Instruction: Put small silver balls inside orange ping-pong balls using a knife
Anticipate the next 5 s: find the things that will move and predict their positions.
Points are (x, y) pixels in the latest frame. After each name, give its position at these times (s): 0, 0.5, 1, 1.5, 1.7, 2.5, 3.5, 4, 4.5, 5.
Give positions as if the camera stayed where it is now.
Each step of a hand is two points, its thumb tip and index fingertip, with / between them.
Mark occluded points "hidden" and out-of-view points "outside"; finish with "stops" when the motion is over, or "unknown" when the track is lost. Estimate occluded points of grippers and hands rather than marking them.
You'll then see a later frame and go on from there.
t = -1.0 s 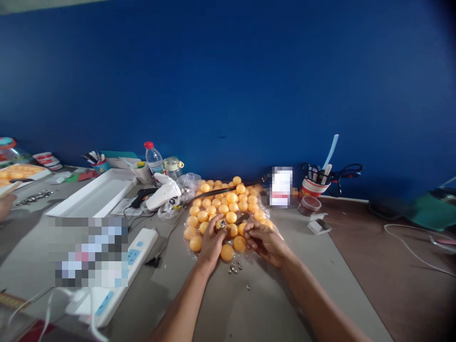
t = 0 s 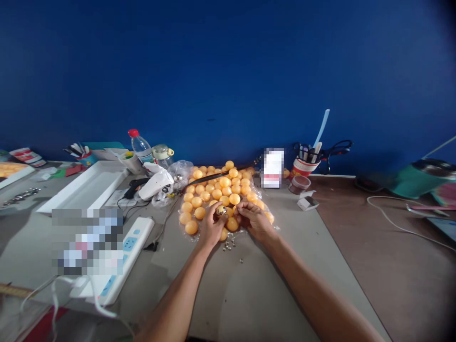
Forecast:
right hand: (238, 208)/(239, 208) (237, 209)/(237, 208) (237, 211)/(239, 211) (235, 212)/(237, 212) (234, 213)/(236, 210) (233, 213)/(235, 214) stops

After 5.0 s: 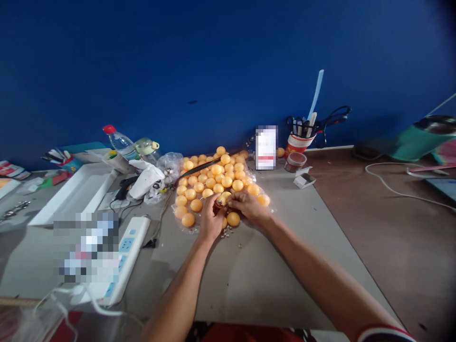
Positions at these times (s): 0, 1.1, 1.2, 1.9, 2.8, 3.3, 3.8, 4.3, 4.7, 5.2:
orange ball studded with silver beads: (221, 201) (217, 199) (214, 199) (210, 202) (211, 199) (212, 200) (208, 201) stops
small wooden-handled hammer: hidden hidden hidden (234, 195) (234, 189) (226, 199) (223, 202) stops
left hand: (224, 207)/(222, 194) (222, 203)/(217, 193) (221, 201)/(215, 193) (211, 198)/(210, 196) (214, 198)/(211, 194) (221, 202)/(215, 196) stops
right hand: (227, 204)/(228, 205) (231, 198)/(234, 197) (233, 196)/(236, 195) (240, 198)/(238, 200) (241, 195)/(241, 191) (234, 203)/(226, 204) (232, 207)/(227, 210) (229, 208)/(223, 210) stops

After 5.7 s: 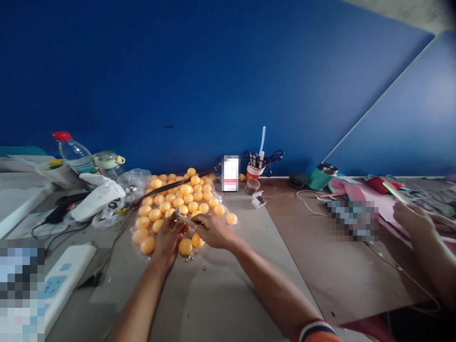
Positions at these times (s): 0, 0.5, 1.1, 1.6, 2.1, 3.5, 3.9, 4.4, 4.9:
small wooden-handled hammer: (190, 222) (192, 220) (198, 213) (195, 220) (199, 215) (192, 221) stops
right hand: (200, 227)/(195, 231) (201, 226)/(196, 231) (204, 220)/(202, 225) (203, 226)/(203, 229) (203, 221)/(201, 225) (202, 226)/(201, 231) stops

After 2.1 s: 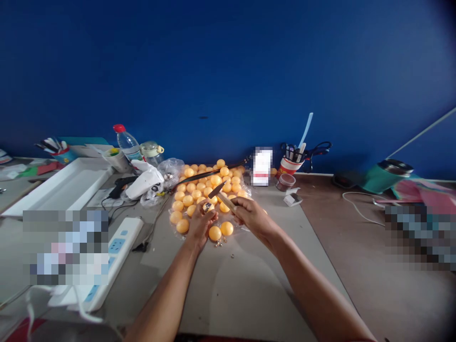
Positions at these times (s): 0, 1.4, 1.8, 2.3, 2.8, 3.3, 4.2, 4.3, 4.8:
small wooden-handled hammer: (229, 204) (222, 209) stops

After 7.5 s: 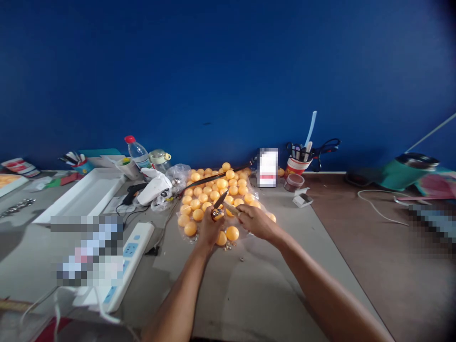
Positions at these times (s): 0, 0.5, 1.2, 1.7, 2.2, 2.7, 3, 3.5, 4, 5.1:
small wooden-handled hammer: (233, 210) (231, 210) (230, 212) (232, 210) (239, 203) (242, 204) (242, 205) (243, 206) (258, 224) (258, 224)
left hand: (225, 216)/(219, 212) (225, 215)/(217, 209) (224, 217)/(217, 208) (223, 214)/(214, 207) (224, 212)/(216, 208) (223, 215)/(219, 208) (224, 216)/(221, 211) (224, 217)/(218, 206) stops
right hand: (240, 216)/(242, 221) (239, 216)/(241, 223) (238, 217)/(240, 224) (240, 216)/(243, 221) (242, 208)/(244, 216) (246, 208)/(243, 204) (246, 209)/(244, 204) (245, 209)/(245, 207) (233, 216)/(228, 215) (236, 229)/(228, 222)

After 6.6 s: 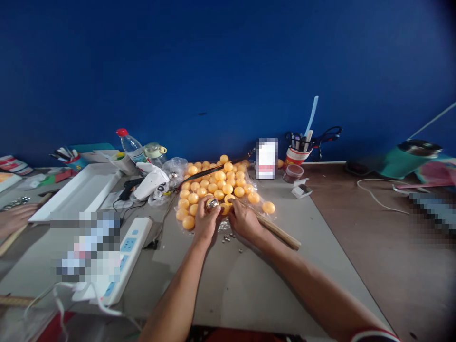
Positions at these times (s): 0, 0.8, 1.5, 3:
right hand: (230, 213)/(227, 203) (237, 235)/(228, 237) (233, 234)/(230, 239) (227, 210)/(231, 211)

